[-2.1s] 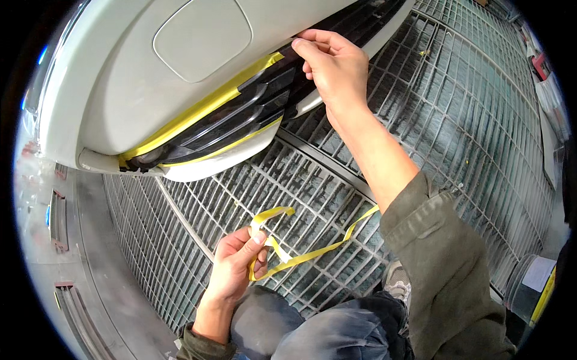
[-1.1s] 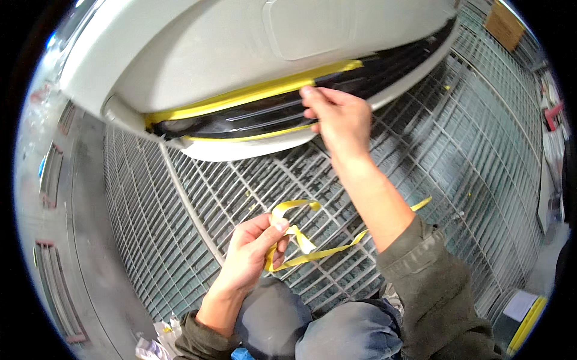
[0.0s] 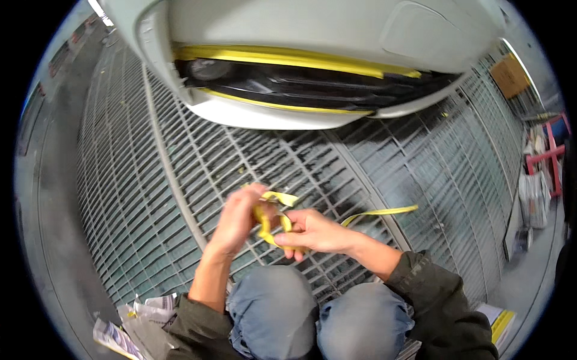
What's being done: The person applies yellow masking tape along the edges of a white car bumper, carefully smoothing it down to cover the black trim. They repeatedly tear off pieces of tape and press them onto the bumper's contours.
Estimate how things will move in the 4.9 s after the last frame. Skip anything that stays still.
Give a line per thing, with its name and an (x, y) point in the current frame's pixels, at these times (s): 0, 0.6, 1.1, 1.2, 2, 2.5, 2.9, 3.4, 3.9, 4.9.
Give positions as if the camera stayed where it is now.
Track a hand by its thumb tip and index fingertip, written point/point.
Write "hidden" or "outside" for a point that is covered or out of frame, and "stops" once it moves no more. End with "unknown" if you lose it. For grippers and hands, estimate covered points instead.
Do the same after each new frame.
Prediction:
bunch of yellow masking tape: (273, 220) (251, 229) (247, 228) (247, 227) (248, 225) (268, 223) (262, 192) (224, 259) (209, 280) (282, 241)
thin yellow tape strip: (284, 107) (284, 107) (284, 107) (284, 107) (275, 107) (300, 111) (251, 131) (213, 195) hidden hidden
left hand: (255, 185)/(266, 198) (234, 208)/(239, 219) (231, 206)/(234, 224) (233, 205)/(234, 224) (237, 205)/(237, 224) (265, 193)/(271, 210) (246, 175)/(260, 187) (208, 247)/(220, 260) (193, 283)/(203, 273) (176, 67)/(164, 79)
right hand: (281, 233)/(273, 222) (375, 102)/(368, 104) (372, 101)/(369, 106) (374, 101)/(371, 105) (370, 106)/(368, 117) (327, 167)/(330, 169) (259, 239)/(263, 234) (207, 169)/(215, 177) (185, 267)/(208, 277) (300, 247)/(297, 258)

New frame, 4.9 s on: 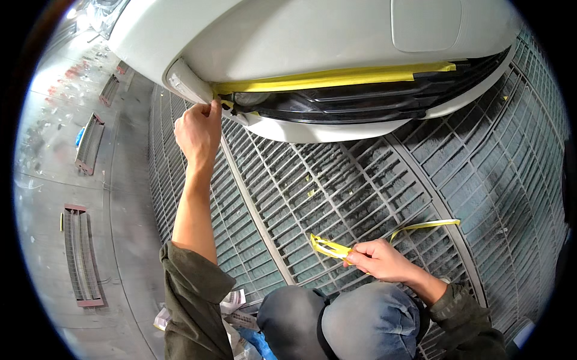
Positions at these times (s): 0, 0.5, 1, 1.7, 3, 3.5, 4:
bunch of yellow masking tape: (334, 249) (348, 242) (313, 233) (353, 247) (302, 230) (374, 239) (372, 237)
wide paint-covered masking tape: (188, 81) (188, 81) (188, 81) (188, 81) (188, 81) (198, 105) (155, 133)
left hand: (218, 102)/(211, 113) (220, 154)/(220, 159) (293, 225)/(284, 231) (244, 116)/(242, 127) (302, 223)/(302, 215) (246, 128)/(236, 128) (223, 142)/(225, 142)
right hand: (349, 257)/(347, 266) (363, 251)/(358, 261) (311, 241)/(302, 203) (362, 248)/(362, 257) (306, 231)/(308, 225) (382, 232)/(382, 237) (379, 233)/(378, 237)

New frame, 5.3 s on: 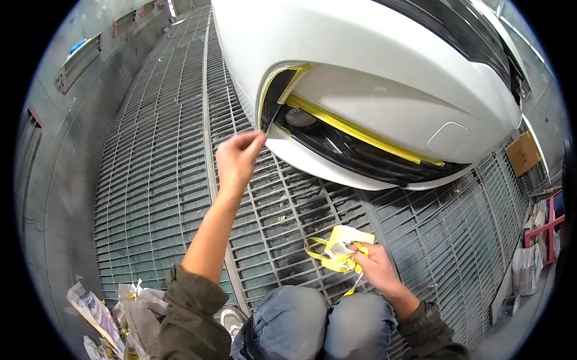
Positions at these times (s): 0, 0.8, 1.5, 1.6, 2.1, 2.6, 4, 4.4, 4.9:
bunch of yellow masking tape: (341, 252) (350, 259) (362, 255) (363, 257) (365, 257) (365, 257) (333, 251) (333, 252) (346, 275)
wide paint-covered masking tape: (347, 238) (386, 241) (412, 236) (412, 238) (412, 236) (411, 238) (407, 225) (379, 238) hidden
left hand: (264, 141)/(261, 139) (267, 106)/(263, 107) (278, 109)/(274, 112) (270, 111)/(266, 111) (264, 102)/(258, 106) (278, 113)/(268, 117) (340, 278)/(332, 265) (344, 255)/(328, 248) (347, 277)/(343, 267)
right hand: (353, 257)/(343, 251) (356, 264)/(348, 259) (368, 262)/(359, 256) (370, 263)/(361, 257) (370, 263)/(362, 257) (370, 265)/(363, 257) (342, 257)/(340, 230) (325, 264)/(326, 249) (351, 256)/(342, 238)

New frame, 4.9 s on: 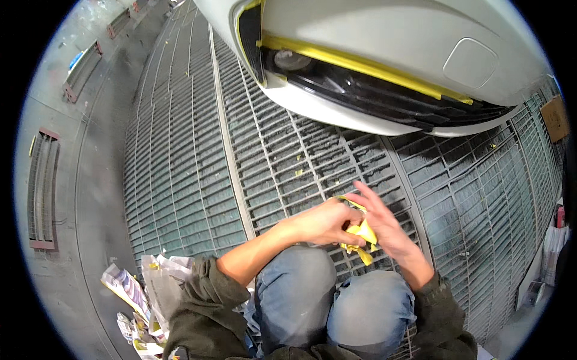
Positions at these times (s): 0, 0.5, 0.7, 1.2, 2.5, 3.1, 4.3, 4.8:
bunch of yellow masking tape: (361, 236) (375, 231) (385, 242) (376, 251) (372, 252) (374, 253) (369, 253) (342, 217)
left hand: (360, 238)/(358, 226) (340, 203)/(335, 209) (283, 109)/(280, 114) (287, 76)/(276, 79) (287, 76)/(282, 83) (275, 84)/(273, 89) (269, 108)/(272, 113) (326, 214)/(328, 210)
right hand: (365, 213)/(358, 191) (379, 203)/(372, 216) (384, 217)/(382, 227) (376, 227)/(373, 237) (373, 228)/(369, 238) (375, 228)/(370, 239) (371, 229)/(366, 238) (337, 199)/(335, 196)

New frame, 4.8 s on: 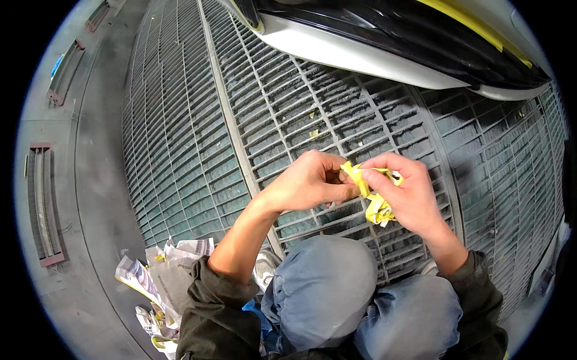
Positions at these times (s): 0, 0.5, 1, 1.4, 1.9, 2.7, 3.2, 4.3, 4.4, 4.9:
bunch of yellow masking tape: (374, 198) (414, 221) (401, 229) (405, 229) (403, 231) (402, 232) (399, 239) (397, 246) stops
left hand: (352, 194)/(354, 187) (261, 64)/(260, 65) (258, 28)/(258, 30) (261, 26)/(261, 32) (262, 28)/(264, 34) (259, 39)/(257, 37) (265, 42)/(267, 43) (232, 46)/(234, 52) (239, 41)/(240, 49) (254, 36)/(248, 41)
right hand: (368, 176)/(364, 169) (412, 201)/(413, 208) (406, 214)/(408, 218) (405, 214)/(405, 217) (403, 214)/(404, 219) (401, 218)/(402, 223) (397, 223)/(398, 230) (394, 230)/(390, 233) stops

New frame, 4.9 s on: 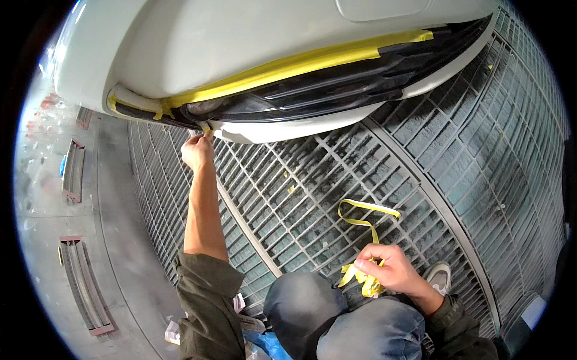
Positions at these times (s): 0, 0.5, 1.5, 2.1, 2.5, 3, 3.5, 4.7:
bunch of yellow masking tape: (365, 277) (366, 275) (390, 252) (388, 265) (391, 264) (386, 266) (383, 269) (379, 267)
left hand: (208, 132)/(206, 136) (214, 168)/(215, 170) (211, 143)/(208, 139) (210, 129)/(207, 128) (209, 129)/(206, 128) (208, 128)/(206, 129) (216, 133)/(213, 135) (202, 139)/(205, 144)
right hand: (357, 265)/(358, 267) (355, 262)/(352, 260) (385, 229)/(385, 235) (381, 243)/(382, 251) (385, 240)/(386, 248) (382, 244)/(380, 251) (376, 247)/(375, 255) (372, 249)/(370, 255)

